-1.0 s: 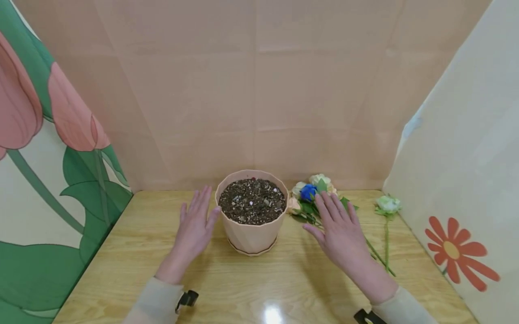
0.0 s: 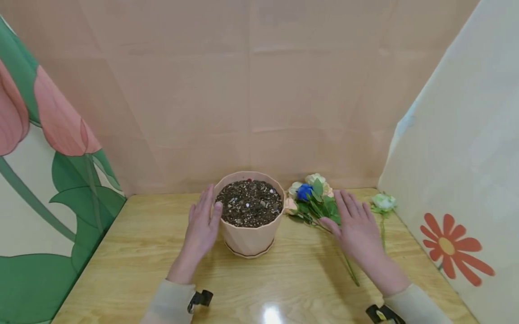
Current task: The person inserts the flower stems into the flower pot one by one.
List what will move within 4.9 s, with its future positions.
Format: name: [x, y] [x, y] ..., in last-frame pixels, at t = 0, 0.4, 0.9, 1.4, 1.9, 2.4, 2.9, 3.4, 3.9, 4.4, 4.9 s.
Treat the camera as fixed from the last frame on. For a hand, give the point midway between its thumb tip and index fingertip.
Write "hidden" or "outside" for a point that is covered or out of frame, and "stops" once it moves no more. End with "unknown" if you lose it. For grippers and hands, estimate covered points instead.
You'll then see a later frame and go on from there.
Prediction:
right hand: [339, 205] [348, 206] [351, 209] [350, 211] [346, 216] [343, 220] [341, 221] [339, 224] [339, 225] [340, 225] [342, 222]

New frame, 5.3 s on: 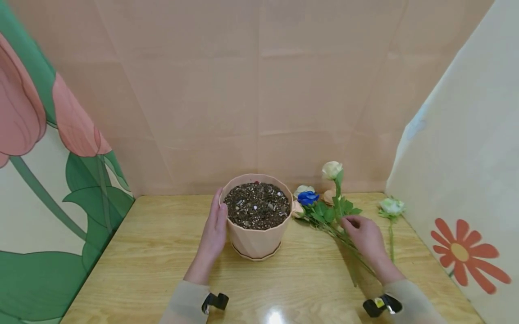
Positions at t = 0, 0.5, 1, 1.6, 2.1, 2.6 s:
cream-white rose with leafy stem: [332, 172] [344, 152] [353, 129] [362, 97] [359, 76] [332, 63]
right hand: [351, 220] [352, 207] [349, 192] [346, 170] [335, 156] [312, 148]

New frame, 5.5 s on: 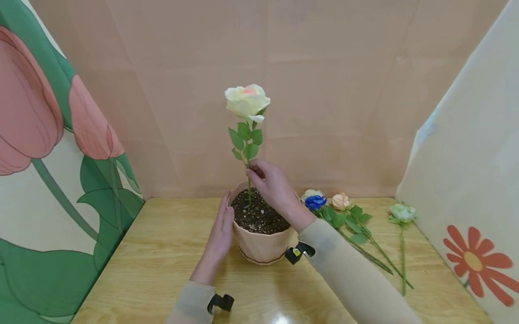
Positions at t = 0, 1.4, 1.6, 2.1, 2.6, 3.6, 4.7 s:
cream-white rose with leafy stem: [247, 106] [251, 116] [253, 114] [245, 109] [237, 107] [244, 96] [244, 109]
right hand: [257, 171] [257, 183] [257, 185] [256, 184] [255, 181] [261, 179] [261, 188]

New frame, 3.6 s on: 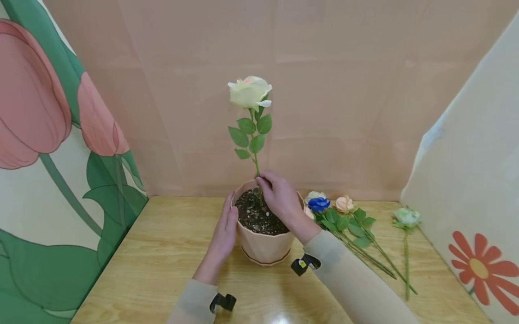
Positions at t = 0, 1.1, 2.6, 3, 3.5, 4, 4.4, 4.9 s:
cream-white rose with leafy stem: [250, 96] [249, 109] [224, 112] stops
right hand: [265, 180] [265, 188] [260, 187] [263, 184] [287, 177] [329, 187] [355, 196] [385, 208]

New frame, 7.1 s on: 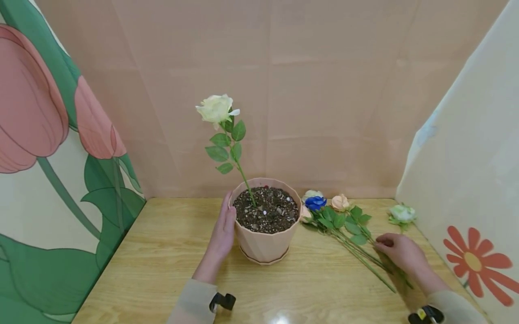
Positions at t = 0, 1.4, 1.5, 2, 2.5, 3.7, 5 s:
peach rose with leafy stem: [341, 203] [348, 169] [350, 163] [351, 139] [345, 105] [298, 95] [273, 118]
right hand: [385, 243] [381, 219] [380, 215] [371, 198] [350, 181] [292, 167] [276, 181]

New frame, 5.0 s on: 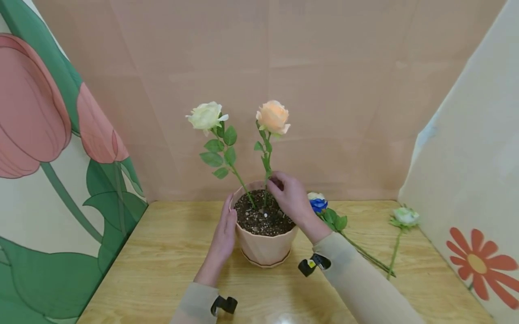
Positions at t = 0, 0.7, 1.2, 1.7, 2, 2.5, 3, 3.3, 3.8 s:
peach rose with leafy stem: [272, 121] [263, 124] [260, 126] [256, 127] [256, 126] [258, 125] [254, 124] stops

